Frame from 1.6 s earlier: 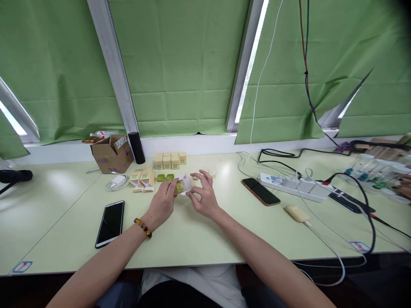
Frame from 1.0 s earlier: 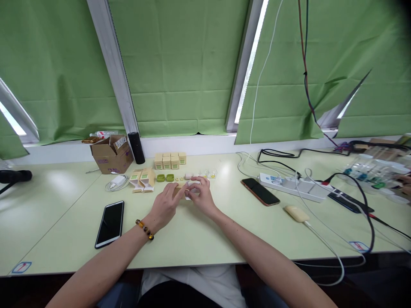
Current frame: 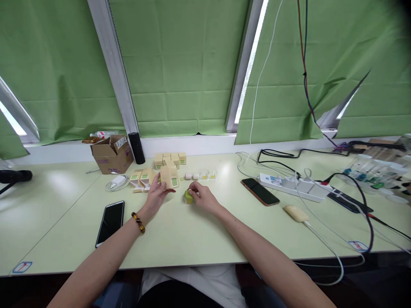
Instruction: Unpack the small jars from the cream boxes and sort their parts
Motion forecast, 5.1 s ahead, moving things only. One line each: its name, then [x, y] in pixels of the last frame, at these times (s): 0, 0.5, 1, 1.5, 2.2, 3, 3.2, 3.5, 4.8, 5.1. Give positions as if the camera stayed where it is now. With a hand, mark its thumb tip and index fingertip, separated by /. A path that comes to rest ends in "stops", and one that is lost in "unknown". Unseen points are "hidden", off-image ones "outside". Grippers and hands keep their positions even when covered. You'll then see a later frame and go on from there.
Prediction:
cream cardboard box: [170, 176] [179, 183] [186, 180] [184, 180] [182, 184] [183, 185] [183, 186] [184, 186] [186, 186] [178, 176]
left hand: [166, 181]/[165, 170] [170, 186]/[176, 179] [177, 193]/[177, 177] [180, 195]/[177, 179] [179, 195]/[176, 182] [180, 196]/[179, 180] [177, 194]/[179, 180] [186, 199]/[179, 180] [180, 190]/[175, 195] [174, 186]/[170, 188]
right hand: [190, 191]/[189, 191] [186, 190]/[183, 186] [189, 185]/[187, 182] [186, 187]/[186, 184] [184, 190]/[185, 185] [187, 185]/[188, 184] [187, 184]/[188, 184] [186, 185]/[185, 183] [192, 182]/[189, 182] [188, 188]/[190, 182]

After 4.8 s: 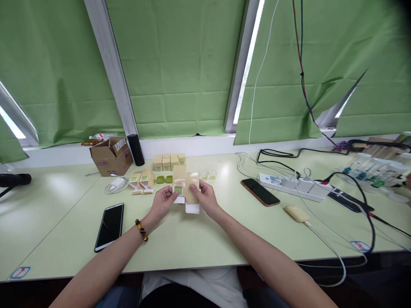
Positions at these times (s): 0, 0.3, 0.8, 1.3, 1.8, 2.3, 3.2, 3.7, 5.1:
cream cardboard box: [186, 187] [178, 178] [178, 197] [178, 196] [181, 182] [161, 179] [143, 202] stops
green jar lid: [189, 199] [189, 199] [189, 199] [189, 199] [189, 199] [189, 199] [189, 199] [189, 199] [184, 188]
clear jar body: [189, 203] [189, 203] [189, 203] [189, 203] [189, 203] [189, 203] [189, 203] [189, 203] [187, 192]
left hand: [180, 191]/[174, 197] [174, 188]/[170, 190] [173, 189]/[172, 180] [173, 191]/[170, 181] [171, 185]/[170, 181] [156, 179]/[150, 183] [138, 196]/[134, 195] [163, 187]/[164, 183] [181, 185]/[181, 184]
right hand: [191, 183]/[188, 184] [188, 190]/[190, 183] [198, 191]/[194, 195] [198, 190]/[194, 193] [188, 190]/[192, 179] [195, 183]/[194, 178] [194, 184]/[192, 180] [196, 191]/[193, 184] [185, 196]/[185, 184]

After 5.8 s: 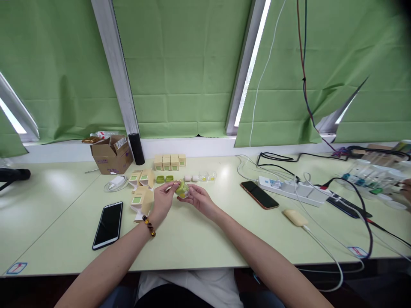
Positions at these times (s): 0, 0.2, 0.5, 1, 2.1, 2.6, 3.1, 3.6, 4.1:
green jar lid: [182, 189] [184, 186] [184, 188] [183, 185] [171, 183] [174, 186] [176, 187] [175, 187] [178, 189]
clear jar body: [184, 193] [186, 189] [189, 190] [187, 190] [198, 183] [215, 176] [213, 181] stops
white inner jar cup: hidden hidden [188, 190] [186, 189] [176, 184] [179, 187] [180, 189] [180, 188] [184, 190]
left hand: [179, 183]/[179, 183] [178, 183]/[179, 179] [180, 187]/[182, 180] [182, 189]/[180, 178] [169, 178]/[173, 181] [172, 181]/[176, 185] [174, 181]/[177, 186] [174, 183]/[178, 184] [183, 189]/[186, 187]
right hand: [190, 188]/[183, 188] [187, 193]/[187, 182] [186, 195]/[190, 183] [192, 187]/[187, 181] [196, 187]/[201, 175] [213, 178]/[218, 169] [210, 183]/[218, 179] [194, 185]/[197, 178] [185, 196]/[184, 184]

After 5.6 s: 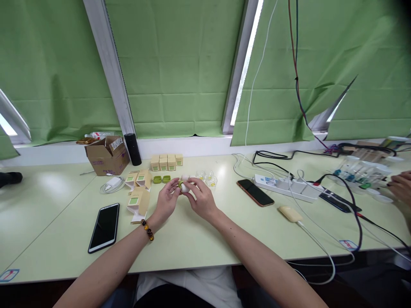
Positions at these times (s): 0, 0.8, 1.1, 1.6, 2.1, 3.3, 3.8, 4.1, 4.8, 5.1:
green jar lid: [180, 185] [182, 184] [182, 183] [184, 187] [188, 182] [180, 185] [181, 185] [175, 183] stops
white inner jar cup: [184, 187] [184, 189] [184, 189] [186, 192] [188, 189] [182, 189] [192, 180] [198, 177] [196, 179] [193, 183]
left hand: [181, 187]/[180, 179] [182, 190]/[181, 181] [181, 191]/[178, 178] [182, 196]/[173, 179] [176, 188]/[171, 177] [177, 187]/[181, 183] [181, 189]/[178, 180] [177, 185]/[173, 178] stops
right hand: [186, 191]/[182, 182] [185, 192]/[180, 185] [186, 191]/[186, 179] [188, 193]/[188, 182] [192, 179]/[188, 182] [184, 193]/[178, 183] [191, 181]/[190, 178] [204, 172]/[194, 177] [197, 182]/[194, 176] [196, 185]/[192, 181]

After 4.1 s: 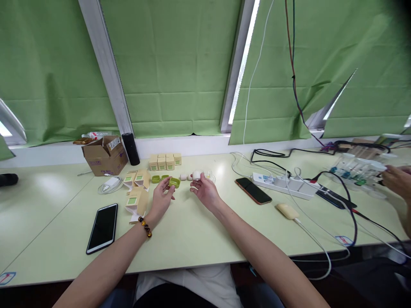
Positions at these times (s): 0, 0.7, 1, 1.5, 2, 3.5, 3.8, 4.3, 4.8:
white inner jar cup: [196, 176] [194, 179] [192, 182] [190, 182] [191, 182] hidden hidden hidden hidden
left hand: [175, 185]/[171, 177] [173, 184]/[169, 176] [174, 185]/[170, 177] [175, 185]/[170, 177] [175, 185]/[170, 177] [177, 186]/[173, 175] [178, 188]/[174, 175] [174, 186]/[176, 183] [174, 187]/[176, 187]
right hand: [202, 171]/[192, 177] [195, 182]/[193, 176] [194, 184]/[191, 181] [194, 185]/[191, 181] [194, 186]/[192, 177] [179, 190]/[181, 171] [178, 189]/[177, 175] [180, 188]/[180, 177] [178, 191]/[179, 180]

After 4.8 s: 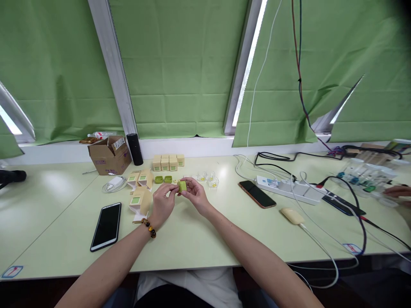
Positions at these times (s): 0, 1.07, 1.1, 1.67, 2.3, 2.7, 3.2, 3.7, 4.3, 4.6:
green jar lid: [182, 186] [178, 182] [178, 182] [181, 187] [182, 188] [181, 187] [181, 187] [169, 180] stops
left hand: [177, 188]/[179, 188] [177, 184]/[178, 176] [175, 182]/[177, 176] [179, 185]/[181, 183] [181, 187]/[184, 182] [179, 185]/[182, 181] [178, 185]/[180, 180] [169, 181]/[165, 176] [170, 181]/[165, 172] [172, 184]/[167, 174]
right hand: [182, 192]/[182, 181] [189, 179]/[184, 188] [189, 180]/[184, 188] [184, 187]/[181, 186] [184, 187]/[182, 188] [186, 187]/[183, 187] [187, 187]/[185, 186] [189, 184]/[187, 183] [184, 185]/[181, 186] [187, 189]/[184, 189]

